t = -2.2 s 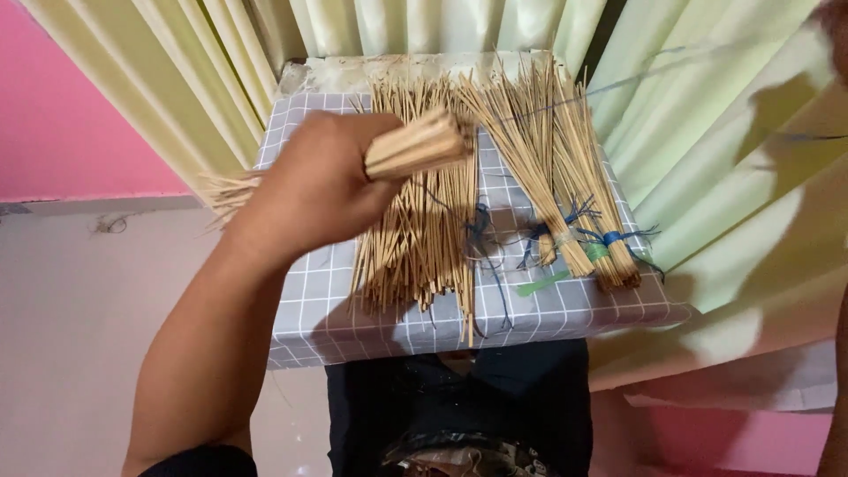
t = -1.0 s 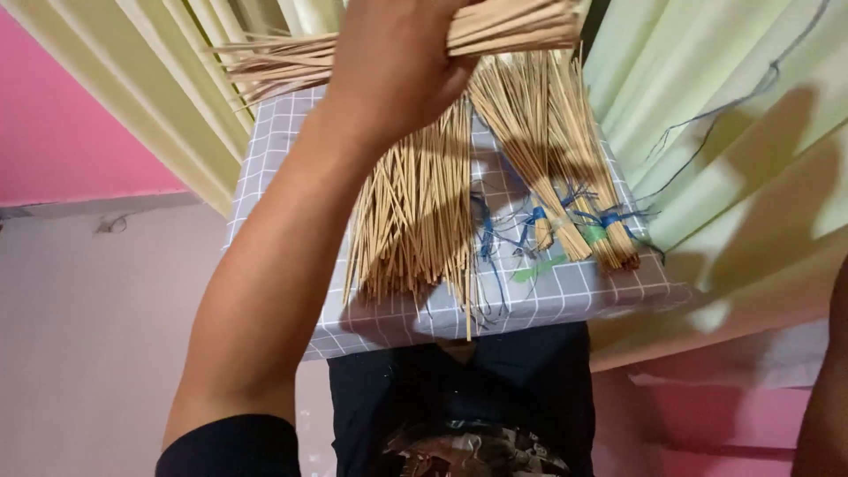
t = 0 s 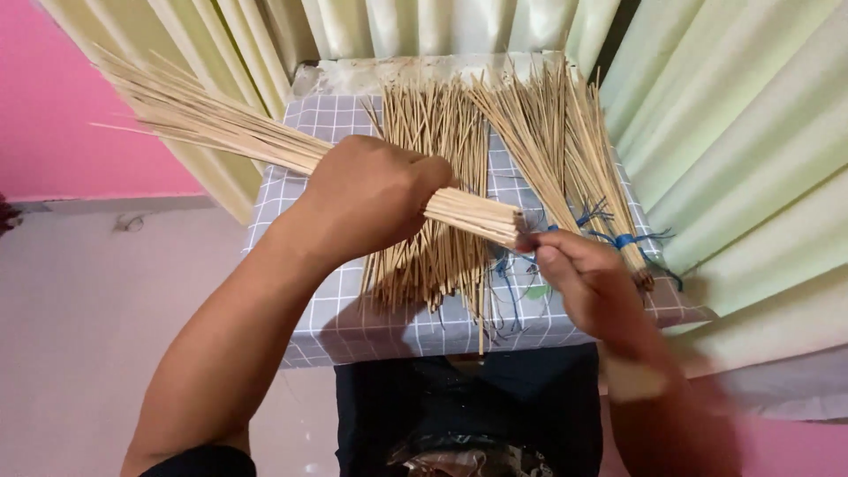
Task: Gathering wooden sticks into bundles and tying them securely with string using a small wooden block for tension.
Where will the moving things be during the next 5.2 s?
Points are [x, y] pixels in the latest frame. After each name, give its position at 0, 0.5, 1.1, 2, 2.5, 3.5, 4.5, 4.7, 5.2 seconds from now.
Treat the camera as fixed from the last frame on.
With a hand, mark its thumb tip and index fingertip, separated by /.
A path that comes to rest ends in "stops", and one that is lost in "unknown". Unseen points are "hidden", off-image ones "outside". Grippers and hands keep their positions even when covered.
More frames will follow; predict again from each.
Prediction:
bundle of wooden sticks: [311, 156] [241, 182] [323, 227] [303, 229] [312, 228] [305, 230] [305, 246] [279, 238] [302, 257]
blue string: [519, 254] [504, 281] [441, 275] [465, 275] [477, 284] [478, 272] [476, 276] [456, 253] [474, 277]
left hand: [413, 191]/[431, 182] [416, 208]/[410, 207] [482, 215]/[459, 227] [469, 242]/[449, 237] [487, 256]/[464, 252] [478, 247]/[455, 245] [480, 253]/[449, 263] [451, 206]/[430, 224] [468, 271]/[446, 267]
right hand: [547, 246]/[516, 249] [542, 356]/[524, 355] [499, 270]/[506, 241] [530, 273]/[500, 266] [523, 217]/[529, 234] [506, 265]/[497, 274] [504, 290]/[488, 267] [481, 366]/[466, 354] [490, 251]/[478, 262]

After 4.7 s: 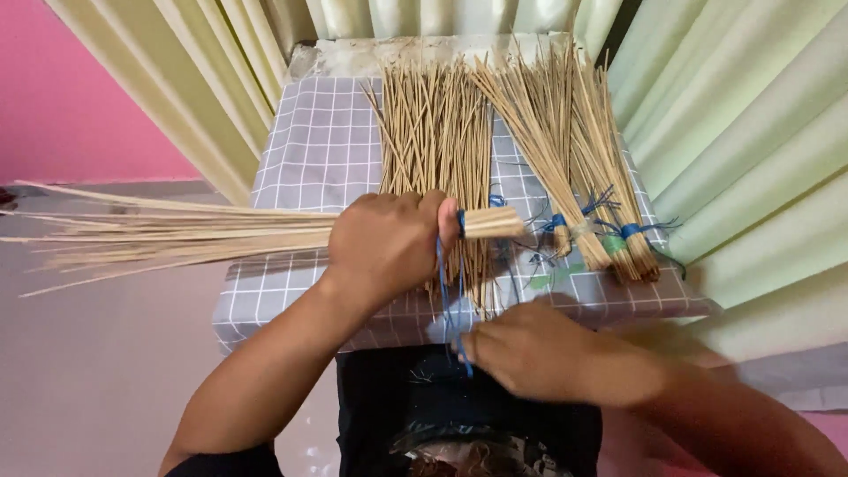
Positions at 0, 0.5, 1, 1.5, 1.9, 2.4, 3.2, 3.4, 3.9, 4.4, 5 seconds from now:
bundle of wooden sticks: [272, 232] [297, 251] [297, 249] [296, 269] [368, 188] [426, 179] [466, 197] [469, 198] [469, 198] [466, 208] [470, 208]
blue string: [453, 245] [473, 269] [474, 273] [473, 284] [501, 282] [526, 277] [492, 282] [490, 280] [496, 264] [488, 300] [498, 298]
left hand: [449, 196]/[429, 214] [468, 262]/[446, 258] [470, 259]/[448, 265] [471, 262]/[441, 279] [519, 244]/[494, 227] [559, 296]/[540, 262] [486, 257]/[489, 250] [460, 244]/[466, 244] [499, 274]/[503, 271] [476, 291]/[482, 297] [485, 296]/[499, 282]
right hand: [483, 357]/[467, 346] [491, 241]/[480, 252] [527, 227]/[541, 249] [470, 307]/[472, 296] [529, 266]/[506, 268] [554, 274]/[541, 276] [513, 264]/[513, 248] [517, 258]/[528, 232] [500, 270]/[492, 264] [496, 290]/[486, 295] [502, 288]/[492, 277]

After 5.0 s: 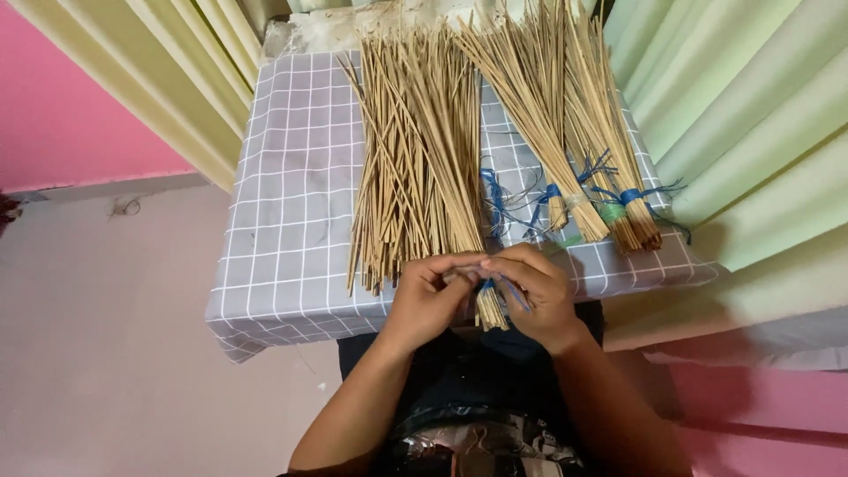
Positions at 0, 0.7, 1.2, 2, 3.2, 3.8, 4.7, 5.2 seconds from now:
bundle of wooden sticks: [450, 186] [450, 183] [451, 181] [581, 82] [599, 133] stops
blue string: [486, 280] [486, 274] [490, 272] [612, 183] [626, 199] stops
handful of loose wooden sticks: hidden hidden hidden [377, 172] [377, 172] [383, 170] [377, 161] [351, 119]
left hand: [475, 277]/[488, 262] [465, 272]/[467, 260] [476, 271]/[481, 268] [355, 231]/[351, 221] [362, 229]/[356, 220] [395, 178]/[375, 180] [381, 164]/[375, 166] [358, 124]/[363, 127]
right hand: [491, 268]/[479, 257] [514, 260]/[510, 257] [484, 295]/[497, 250] [610, 193]/[608, 164] [566, 224]/[575, 205] [562, 224]/[575, 201] [553, 226]/[569, 203] [555, 226]/[565, 204]

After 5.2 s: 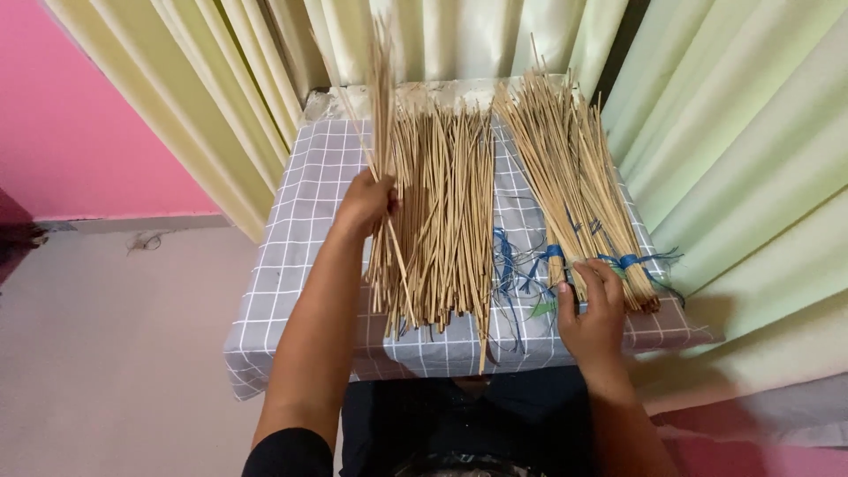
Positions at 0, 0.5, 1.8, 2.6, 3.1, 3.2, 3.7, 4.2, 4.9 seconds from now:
handful of loose wooden sticks: [382, 172] [335, 118] [409, 178] [442, 186] [481, 195] [474, 195] [469, 197] [477, 202] [487, 201]
left hand: [388, 177]/[391, 180] [361, 159]/[366, 173] [450, 289]/[457, 303] [449, 294]/[464, 312] [477, 307]/[476, 321] [473, 304]/[477, 316] [475, 305]/[471, 322] [481, 310]/[470, 330] [485, 317]/[472, 340]
right hand: [562, 282]/[572, 263] [561, 284]/[572, 266] [478, 323]/[473, 326] [549, 270]/[537, 268] [486, 294]/[481, 296] [493, 288]/[484, 295] [511, 291]/[497, 285] [487, 297]/[480, 292] [490, 295]/[491, 297]

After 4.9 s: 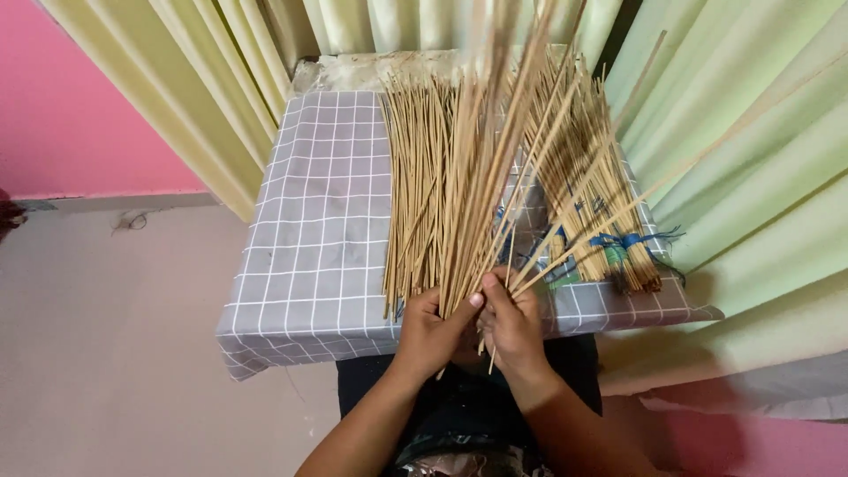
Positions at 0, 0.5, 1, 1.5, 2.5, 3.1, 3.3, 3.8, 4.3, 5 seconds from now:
handful of loose wooden sticks: [486, 179] [498, 187] [485, 193] [480, 193] [473, 201] [495, 209] [496, 209] [500, 209] [518, 216] [527, 218]
right hand: [489, 276]/[490, 278] [490, 273]/[488, 279] [499, 273]/[493, 263] [512, 267]/[497, 269] [514, 266]/[493, 261] [486, 277]/[481, 270] [493, 274]/[485, 276] [516, 266]/[503, 269] [490, 279]/[487, 274] [497, 271]/[492, 267]

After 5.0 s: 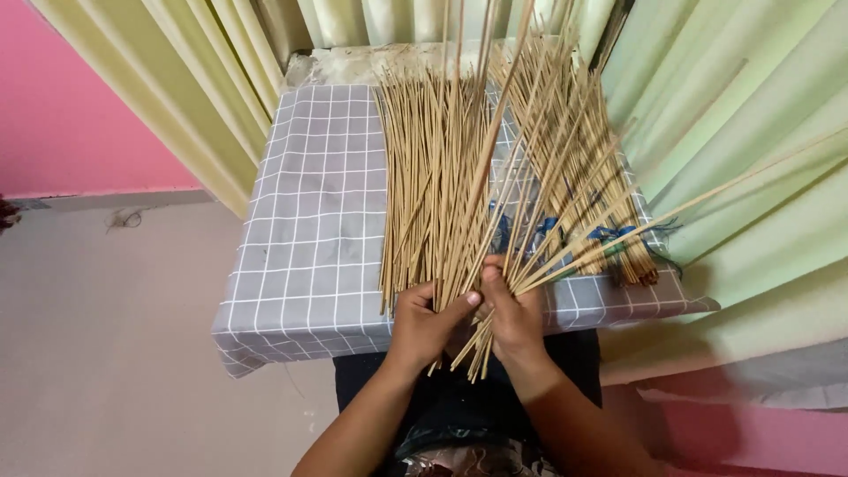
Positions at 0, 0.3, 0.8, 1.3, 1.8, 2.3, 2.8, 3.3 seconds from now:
handful of loose wooden sticks: [523, 212] [526, 212] [536, 211] [541, 210] [548, 208] [558, 209] [572, 212] [556, 209]
left hand: [478, 302]/[469, 301] [478, 297]/[473, 300] [474, 295]/[472, 305] [473, 296]/[470, 312] [468, 292]/[465, 320] [462, 283]/[465, 321] [467, 285]/[460, 321] [474, 294]/[463, 332]

